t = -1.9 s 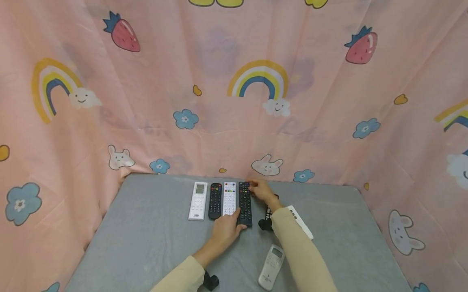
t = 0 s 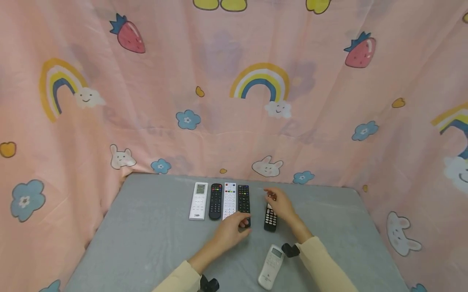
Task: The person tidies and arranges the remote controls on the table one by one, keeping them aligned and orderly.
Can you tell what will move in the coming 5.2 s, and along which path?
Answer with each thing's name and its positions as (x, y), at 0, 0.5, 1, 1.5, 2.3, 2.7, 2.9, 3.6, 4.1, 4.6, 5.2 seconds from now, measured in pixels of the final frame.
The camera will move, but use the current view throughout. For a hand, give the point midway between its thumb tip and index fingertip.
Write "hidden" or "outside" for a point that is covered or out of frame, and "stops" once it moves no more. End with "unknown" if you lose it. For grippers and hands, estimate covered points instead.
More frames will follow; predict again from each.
black remote with white buttons: (271, 214) (271, 214) (271, 214) (272, 213) (271, 212) (271, 206) (268, 206) (260, 202) stops
left hand: (258, 222) (273, 216) (276, 197) (278, 196) (277, 198) (274, 190) (271, 190) (262, 189) stops
right hand: (271, 192) (287, 210) (283, 224) (282, 226) (280, 224) (280, 218) (278, 217) (271, 213) stops

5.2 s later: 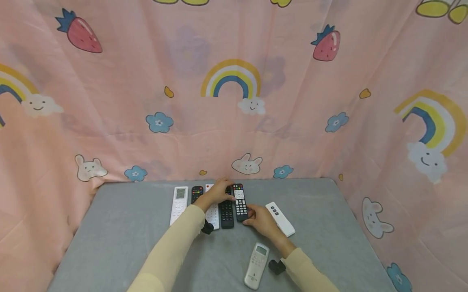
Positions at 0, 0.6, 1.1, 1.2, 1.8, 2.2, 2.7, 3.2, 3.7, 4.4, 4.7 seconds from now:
left hand: (243, 190) (243, 192) (244, 193) (243, 193) (247, 189) (264, 203) (273, 209) (276, 206) stops
right hand: (251, 213) (250, 215) (251, 215) (251, 215) (253, 216) (275, 211) (299, 221) (298, 227) stops

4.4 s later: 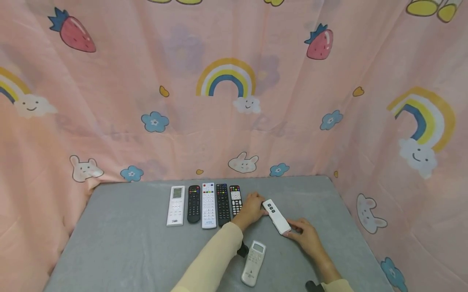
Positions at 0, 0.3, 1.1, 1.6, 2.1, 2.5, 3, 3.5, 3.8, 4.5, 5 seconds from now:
slim white remote with few buttons: (276, 217) (276, 216) (273, 208) (265, 201) (257, 200) (254, 201) (252, 201) stops
left hand: (273, 206) (273, 205) (272, 195) (264, 188) (257, 187) (255, 188) stops
right hand: (291, 225) (291, 225) (285, 219) (276, 213) (268, 211) (263, 211) stops

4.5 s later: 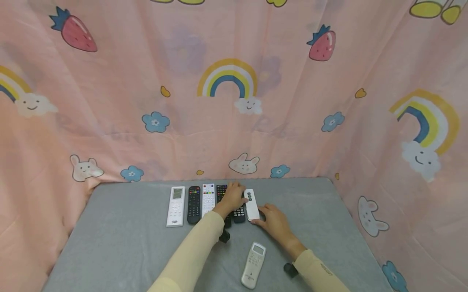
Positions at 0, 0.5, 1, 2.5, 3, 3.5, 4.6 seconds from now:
off-white rounded remote with screen: (254, 265) (254, 265) (254, 265) (253, 263) (256, 251) (264, 230) (268, 201)
left hand: (253, 193) (254, 191) (257, 201) (254, 267) (255, 256) (264, 238) (272, 209)
right hand: (260, 214) (262, 214) (269, 221) (266, 248) (268, 234) (276, 215) (278, 187)

